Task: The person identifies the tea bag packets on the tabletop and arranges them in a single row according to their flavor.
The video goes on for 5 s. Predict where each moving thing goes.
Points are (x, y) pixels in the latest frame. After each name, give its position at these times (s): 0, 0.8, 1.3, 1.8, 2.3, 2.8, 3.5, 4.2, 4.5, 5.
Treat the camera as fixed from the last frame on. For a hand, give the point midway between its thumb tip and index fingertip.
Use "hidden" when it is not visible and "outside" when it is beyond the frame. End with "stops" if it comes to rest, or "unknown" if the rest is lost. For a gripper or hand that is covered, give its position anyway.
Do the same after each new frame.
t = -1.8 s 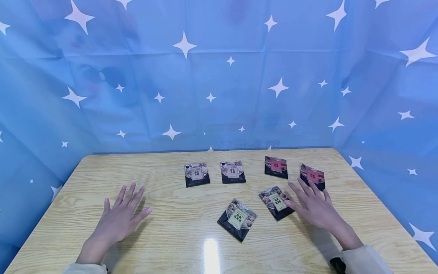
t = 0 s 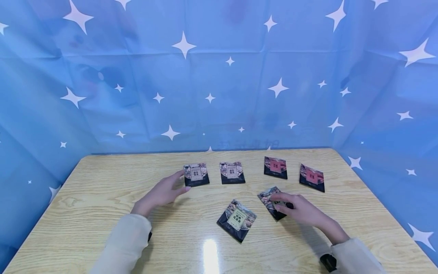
pale pink and black tea packet: (196, 175) (196, 175) (192, 178) (177, 186) (173, 187) (173, 187) (160, 194) (141, 203) stops
left hand: (193, 178) (208, 172) (201, 176) (186, 184) (173, 190) (184, 183) (172, 191) (152, 199) (149, 197) (147, 200)

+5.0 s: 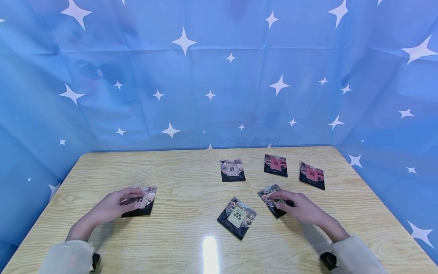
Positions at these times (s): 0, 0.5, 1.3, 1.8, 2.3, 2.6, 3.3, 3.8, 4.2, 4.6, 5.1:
pale pink and black tea packet: (233, 170) (233, 170) (233, 170) (233, 170) (232, 170) (230, 171) (213, 180) (190, 194) (177, 199) stops
right hand: (278, 200) (277, 198) (251, 180) (239, 169) (237, 169) (236, 170) (219, 180) (195, 197) (187, 206) (182, 203) (199, 191)

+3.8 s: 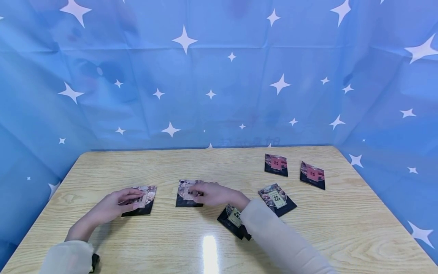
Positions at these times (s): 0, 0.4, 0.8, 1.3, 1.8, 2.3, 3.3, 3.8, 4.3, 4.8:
pale pink and black tea packet: (190, 193) (177, 199) stops
green and black tea packet: (237, 218) (237, 218) (237, 218) (237, 218) (237, 218) (237, 217) (236, 218) (229, 212) (216, 204) (211, 199)
right hand: (196, 196) (187, 206) (182, 203) (199, 191) (232, 194) (246, 214) (242, 221) (236, 218) (223, 208) (217, 203)

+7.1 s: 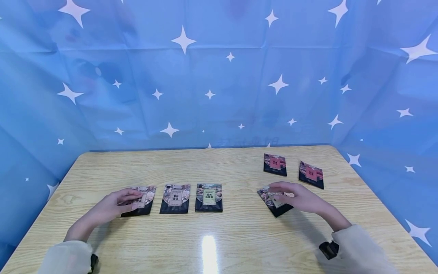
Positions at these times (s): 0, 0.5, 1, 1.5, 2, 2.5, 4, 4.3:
green and black tea packet: (276, 200) (276, 199) (275, 199) (266, 201) (257, 200) (245, 198) stops
right hand: (277, 191) (282, 195) (281, 197) (273, 198) (264, 200) (252, 200) (265, 183) (275, 173)

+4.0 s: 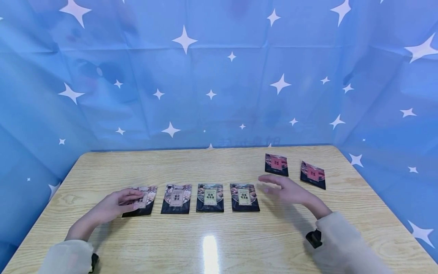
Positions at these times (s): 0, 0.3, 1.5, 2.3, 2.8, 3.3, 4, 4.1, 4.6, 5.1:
red and black tea packet: (276, 165) (276, 165) (275, 167) (273, 181) (272, 191) (274, 196) stops
right hand: (267, 183) (276, 173) (279, 169) (279, 182) (280, 192) (281, 199) (282, 200) (282, 199) (300, 185) (313, 176)

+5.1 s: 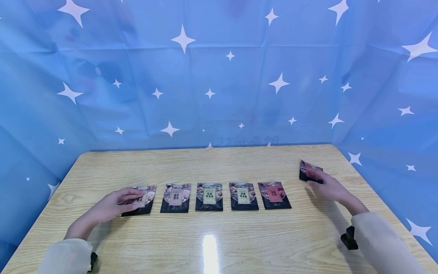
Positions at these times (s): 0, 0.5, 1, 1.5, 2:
red and black tea packet: (311, 173) (309, 174) (305, 181) (302, 190) (302, 194)
right hand: (312, 175) (313, 176) (312, 184) (311, 192) (311, 198)

